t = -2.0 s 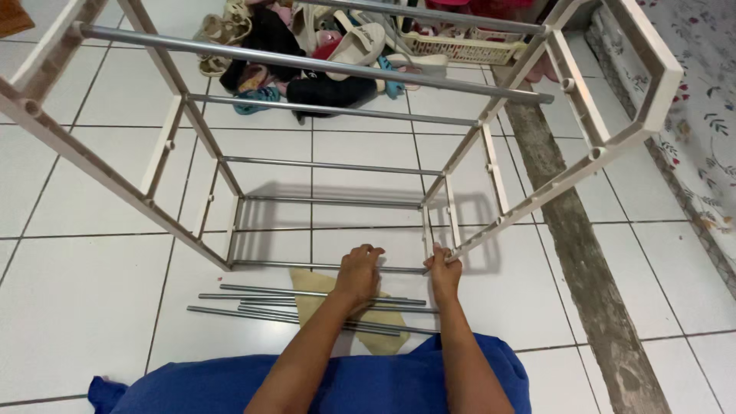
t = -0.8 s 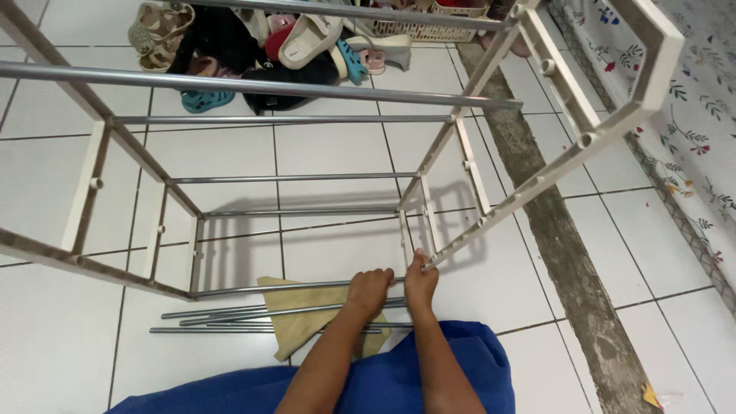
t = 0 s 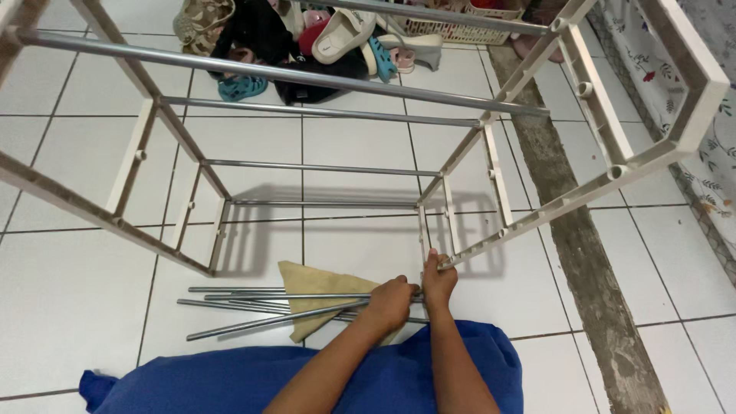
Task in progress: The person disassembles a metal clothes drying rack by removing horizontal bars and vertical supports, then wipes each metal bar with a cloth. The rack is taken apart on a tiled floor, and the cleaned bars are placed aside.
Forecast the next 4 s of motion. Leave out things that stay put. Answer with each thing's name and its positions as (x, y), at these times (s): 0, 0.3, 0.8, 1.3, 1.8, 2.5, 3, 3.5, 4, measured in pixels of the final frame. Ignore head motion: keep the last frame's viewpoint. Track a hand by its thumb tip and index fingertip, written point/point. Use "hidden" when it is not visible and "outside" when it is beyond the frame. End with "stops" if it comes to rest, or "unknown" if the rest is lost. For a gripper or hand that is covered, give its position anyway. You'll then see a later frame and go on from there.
white plastic side frame: (136, 156) (136, 156) (136, 156) (136, 156) (136, 156) (136, 156) (136, 156) (269, 186) (223, 109)
white plastic side frame: (500, 173) (505, 166) (499, 172) (517, 196) (504, 179) (493, 183) (423, 185) (426, 184) (582, 155)
gray metal bar: (305, 315) (323, 287) stops
gray metal bar: (324, 204) (324, 204) (324, 204) (324, 197) (324, 226) (321, 255) (321, 319) stops
gray metal bar: (322, 112) (322, 112) (322, 112) (322, 112) (322, 112) (322, 112) (322, 112) (322, 112) (356, 91)
gray metal bar: (287, 75) (287, 75) (287, 75) (287, 75) (287, 75) (287, 75) (287, 75) (287, 75) (442, 37)
gray metal bar: (414, 12) (414, 12) (414, 12) (414, 12) (414, 12) (414, 12) (414, 12) (414, 12) outside
left hand: (406, 301)/(415, 293) (395, 312)/(407, 298) (368, 250)/(374, 233) (367, 214)/(377, 193) (368, 222)/(370, 223) (373, 260)/(371, 261) (388, 251)/(391, 244) (279, 220)/(263, 222) (179, 141)/(207, 153)
right hand: (433, 250)/(431, 268) (426, 258)/(438, 260) (388, 237)/(397, 232) (415, 211)/(420, 202) (413, 222)/(419, 211) (423, 231)/(427, 222) (415, 247)/(418, 249) (417, 260)/(417, 252) (411, 243)/(412, 232)

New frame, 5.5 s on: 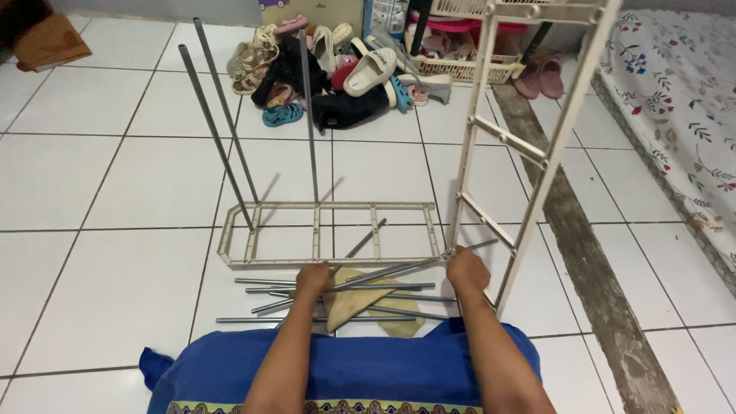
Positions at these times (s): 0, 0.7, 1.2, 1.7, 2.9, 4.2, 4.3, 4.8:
white plastic side frame: (508, 144) (455, 198) (436, 218) (429, 208) stops
gray metal bar: (216, 138) (216, 138) (216, 138) (216, 138) (234, 168) (240, 183) (254, 185) (361, 204)
left hand: (329, 264)/(320, 268) (325, 293)/(332, 285) (326, 287)/(329, 274) (311, 271)/(306, 258) (301, 269)/(269, 251) (302, 260)/(283, 253) (301, 260)/(280, 252) (292, 266)/(267, 252)
right hand: (455, 255)/(456, 247) (404, 283)/(402, 283) (398, 282)/(399, 283) (288, 246)/(289, 241) (257, 237)/(264, 242) (268, 253)/(270, 246) (270, 253)/(271, 247) (319, 250)/(312, 248)

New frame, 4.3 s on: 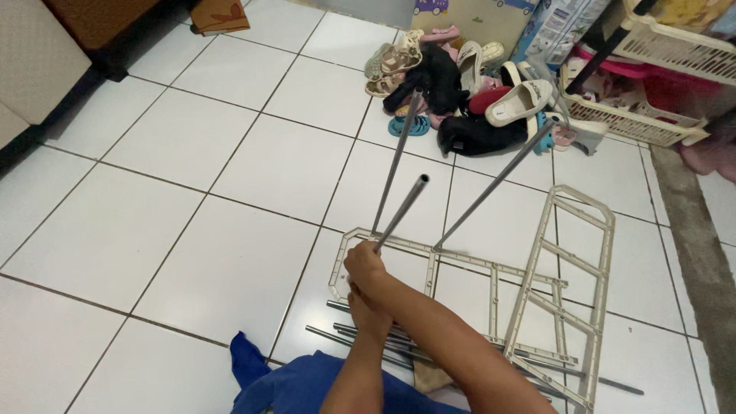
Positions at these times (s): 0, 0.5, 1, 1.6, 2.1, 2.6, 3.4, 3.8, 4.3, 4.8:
gray metal bar: (393, 224) (532, 301) (507, 366) hidden hidden hidden hidden hidden hidden hidden
gray metal bar: (396, 163) (396, 163) (396, 163) (389, 169) (397, 169) (394, 176) (501, 294) (461, 367) (450, 380) (450, 380)
left hand: (395, 294)/(374, 276) (381, 294)/(359, 270) (372, 299)/(356, 271) (389, 303)/(372, 266) (391, 301)/(372, 264) (391, 302)/(371, 264) (381, 293)/(368, 261) (368, 285)/(370, 263) (432, 321)/(432, 280) (433, 322)/(433, 275)
right hand: (365, 277)/(368, 270) (422, 296)/(412, 289) (410, 325)/(406, 317) (376, 232)/(383, 229) (375, 231)/(376, 228) (378, 229)/(378, 225) (414, 281)/(407, 275) (422, 336)/(419, 328) (442, 245)/(447, 238) (447, 245)/(448, 243)

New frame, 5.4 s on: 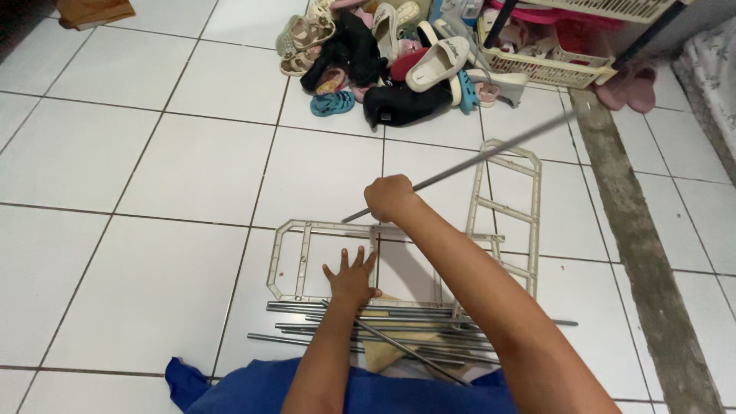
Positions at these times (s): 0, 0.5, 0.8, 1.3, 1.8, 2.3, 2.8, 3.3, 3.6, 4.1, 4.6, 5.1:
pale yellow cloth: (397, 339) (397, 339) (397, 339) (422, 339) (450, 344) (453, 292) (455, 300) (432, 282) (433, 305) (472, 309) (466, 319) (495, 306)
gray metal bar: (460, 167) (459, 339) outside outside outside outside (479, 327) outside outside outside hidden hidden
left hand: (379, 296)/(374, 252) (362, 297)/(360, 296) (364, 334)/(365, 326) (351, 359)/(369, 317) (354, 364)/(365, 320) (360, 318)/(360, 292) (372, 290)/(366, 290) (421, 331)/(430, 346) (436, 372)/(442, 391) (437, 407)/outside (423, 410)/outside (382, 362)/(378, 385)
right hand: (386, 207)/(386, 208) (406, 292)/(395, 280) (381, 384)/(377, 364) (419, 354)/(420, 345) (475, 334)/(471, 323) (518, 298)/(515, 284) (498, 286)/(495, 277) (449, 338)/(452, 308) (464, 308)/(462, 307) (485, 318)/(475, 312) (501, 309)/(481, 302) (548, 306)/(527, 291)

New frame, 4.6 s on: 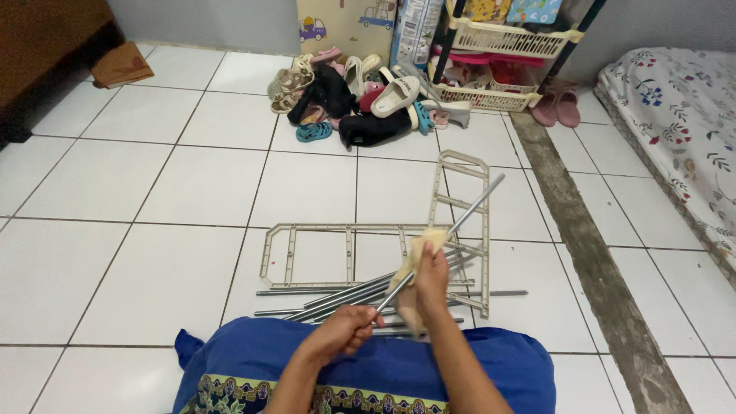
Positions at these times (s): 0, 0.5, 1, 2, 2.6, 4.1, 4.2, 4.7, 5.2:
pale yellow cloth: (416, 270) (436, 256) (420, 267) (385, 296) (418, 245) (468, 254) (470, 258) (445, 252) (464, 259)
gray metal bar: (437, 245) (432, 248) (429, 258) (342, 172) (423, 180) (427, 245) (432, 243) (443, 247) (460, 238)
left hand: (373, 309)/(380, 327) (345, 286)/(344, 307) (345, 285)/(335, 306) (364, 223)/(375, 221) (393, 243)/(406, 258) (371, 278)/(368, 274) (372, 278)/(370, 276) (394, 283)/(392, 310) (383, 294)/(375, 313)
right hand: (429, 243)/(419, 244) (459, 235)/(448, 232) (469, 242)/(453, 236) (394, 274)/(385, 287) (419, 254)/(409, 258) (492, 224)/(492, 229) (510, 220)/(502, 224) (501, 212)/(492, 213) (513, 209)/(506, 207)

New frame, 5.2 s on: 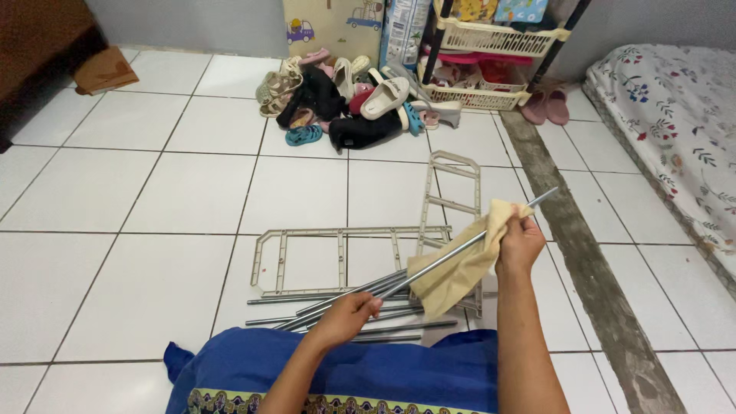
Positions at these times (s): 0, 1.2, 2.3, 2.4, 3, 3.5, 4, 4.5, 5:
pale yellow cloth: (462, 260) (437, 250) (395, 261) (384, 283) (394, 288) (391, 275) (403, 262) (379, 270) (436, 228)
gray metal bar: (460, 248) (428, 263) (426, 236) (422, 237) (425, 233) (430, 232) (435, 239) (400, 225) (430, 242)
left hand: (381, 298)/(374, 317) (364, 306)/(351, 317) (367, 287)/(375, 313) (370, 289)/(376, 310) (367, 297)/(366, 324) (364, 293)/(368, 306) (366, 301)/(361, 315) (371, 303)/(377, 319) (350, 307)/(354, 330)
right hand: (511, 208)/(504, 206) (452, 236)/(449, 239) (397, 257)/(396, 258) (390, 268)/(387, 268) (405, 262)/(399, 259) (392, 268)/(393, 259) (408, 261)/(409, 258) (384, 275)/(385, 266) (440, 224)/(437, 225)

